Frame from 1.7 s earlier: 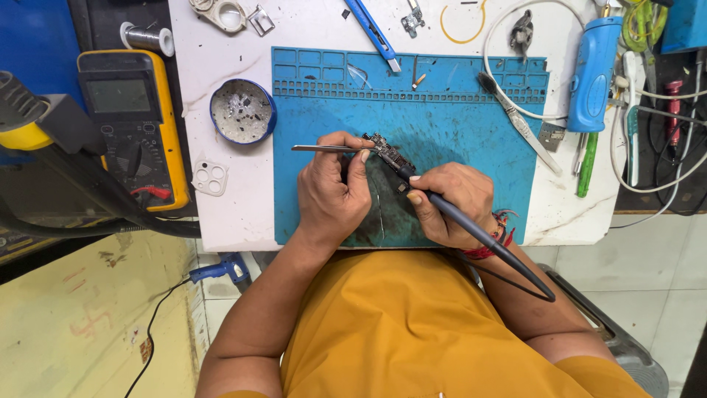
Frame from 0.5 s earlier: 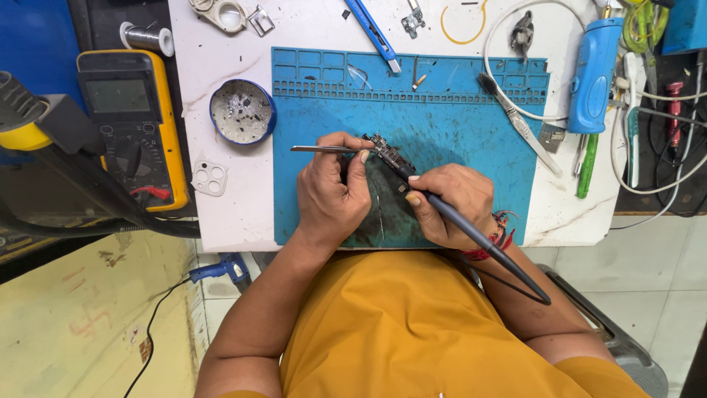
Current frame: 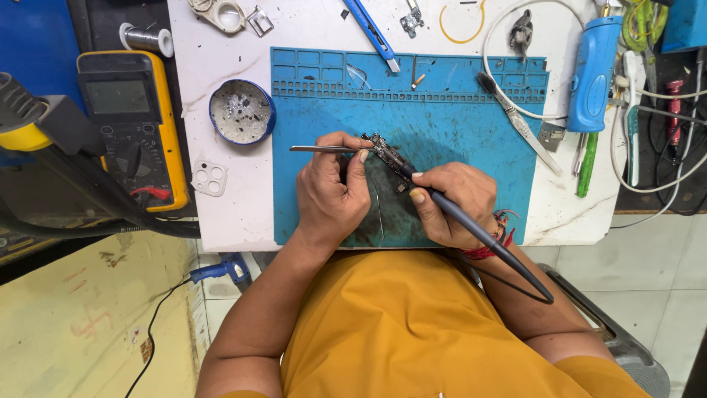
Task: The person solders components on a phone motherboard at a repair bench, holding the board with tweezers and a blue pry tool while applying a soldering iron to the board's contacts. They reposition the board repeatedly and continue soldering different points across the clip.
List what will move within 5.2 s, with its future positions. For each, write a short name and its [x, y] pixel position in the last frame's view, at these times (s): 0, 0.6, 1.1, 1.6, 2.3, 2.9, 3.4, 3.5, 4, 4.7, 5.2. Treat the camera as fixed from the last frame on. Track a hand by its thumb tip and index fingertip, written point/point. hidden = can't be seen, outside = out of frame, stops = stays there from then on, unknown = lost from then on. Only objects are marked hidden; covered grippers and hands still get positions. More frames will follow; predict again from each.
black soldering iron: [443, 202] [442, 200] [444, 203] [443, 205] [439, 208] [444, 206] [443, 207] [446, 203] [450, 200] [435, 184] [434, 180]
phone motherboard: [390, 157] [390, 156] [389, 157] [389, 156] [390, 156] [390, 158] [390, 156] [391, 156] [392, 159] [395, 151] [393, 138]
right hand: [410, 187]/[421, 178] [414, 184]/[422, 178] [415, 186]/[421, 181] [413, 188]/[420, 183] [413, 192]/[418, 187] [417, 189]/[422, 184] [415, 188]/[421, 185] [417, 186]/[423, 182] [424, 182]/[428, 177] [410, 173]/[420, 158] [408, 177]/[431, 151]

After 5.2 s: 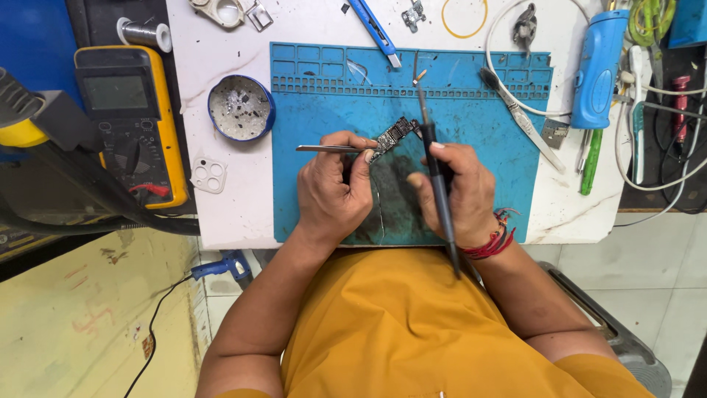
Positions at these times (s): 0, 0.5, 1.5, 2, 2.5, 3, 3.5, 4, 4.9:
black soldering iron: [435, 177] [442, 201] [446, 199] [445, 201] [440, 203] [458, 200] [446, 201] stops
right hand: [410, 174]/[433, 147] [420, 185]/[425, 180] [424, 184]/[429, 180] [422, 184]/[427, 180] [423, 187]/[425, 181] [432, 183]/[437, 176] [420, 182]/[425, 177] [420, 180]/[426, 174] [417, 184]/[422, 179]

